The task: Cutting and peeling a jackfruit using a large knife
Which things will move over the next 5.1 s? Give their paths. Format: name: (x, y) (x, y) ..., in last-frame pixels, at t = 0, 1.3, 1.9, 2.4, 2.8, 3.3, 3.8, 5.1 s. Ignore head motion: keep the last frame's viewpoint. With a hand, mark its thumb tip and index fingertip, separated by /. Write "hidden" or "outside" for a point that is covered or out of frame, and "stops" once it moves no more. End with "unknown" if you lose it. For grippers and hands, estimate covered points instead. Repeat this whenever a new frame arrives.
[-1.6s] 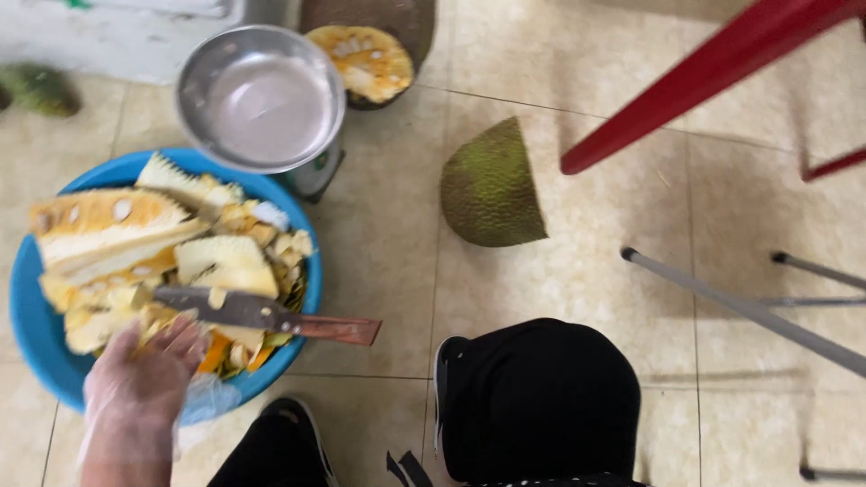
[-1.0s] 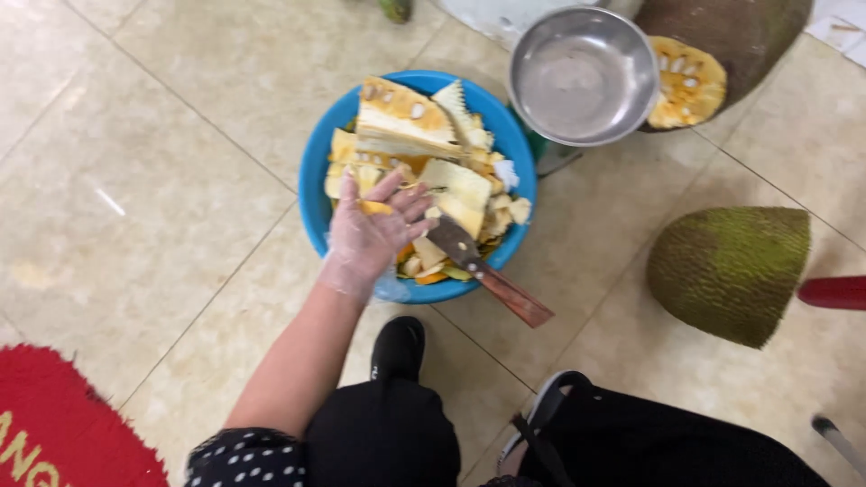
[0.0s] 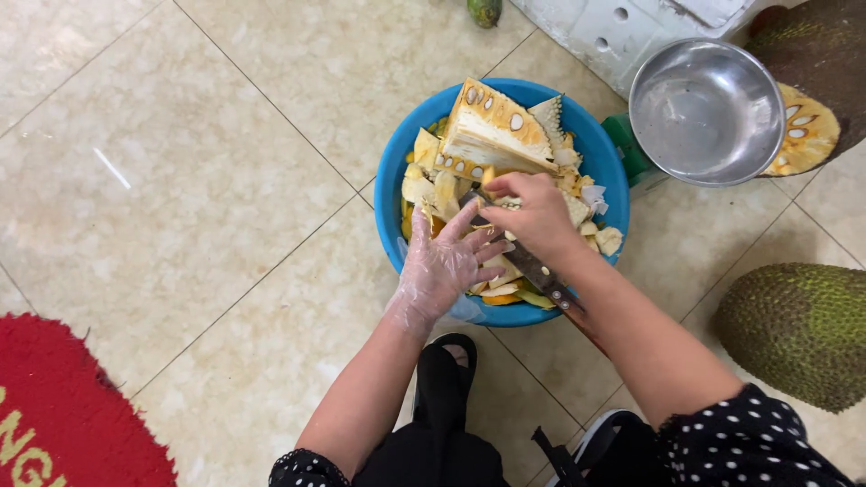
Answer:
large knife with wooden handle: (536, 273) (536, 273) (536, 273) (536, 273) (536, 273) (536, 273) (541, 274) (601, 307)
jackfruit wedge with seeds: (497, 130) (497, 130) (497, 130) (497, 130) (497, 130) (497, 130) (497, 130) (486, 167)
left hand: (414, 210)/(474, 201) (465, 209)/(468, 185) (492, 256)/(492, 217) (410, 230)/(453, 185) (422, 236)/(466, 188) (405, 194)/(441, 196) (427, 125)/(420, 108) (463, 108)/(457, 134)
right hand: (486, 210)/(491, 189) (480, 216)/(471, 201) (486, 220)/(484, 209) (538, 216)/(537, 207) (476, 230)/(475, 231) (549, 221)/(564, 227) (590, 342)/(568, 289) (613, 341)/(595, 328)

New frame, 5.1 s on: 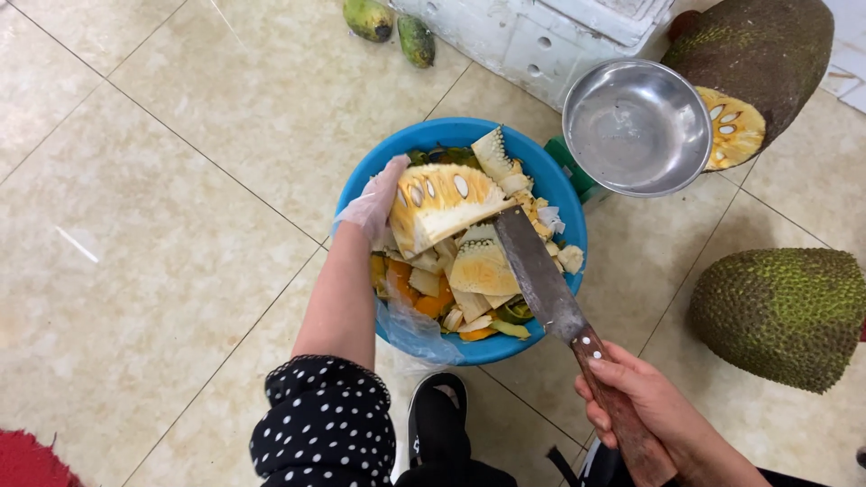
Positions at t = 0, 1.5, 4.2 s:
large knife with wooden handle: (574, 329) (590, 329) (536, 288)
jackfruit wedge with seeds: (441, 204) (408, 231) (404, 246)
left hand: (405, 155)/(407, 177) (390, 278)/(369, 235) (365, 236)/(356, 249)
right hand: (590, 362)/(572, 349) (599, 370)/(599, 342) unknown

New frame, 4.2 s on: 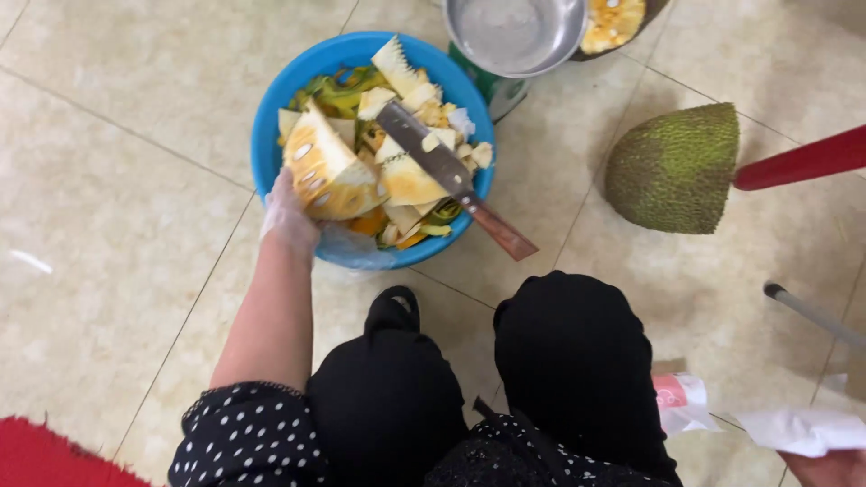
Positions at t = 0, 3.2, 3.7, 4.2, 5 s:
jackfruit wedge with seeds: (326, 166) hidden hidden (316, 170) (309, 180)
white paper tissue: hidden (665, 182) (712, 157) (702, 176) (495, 69)

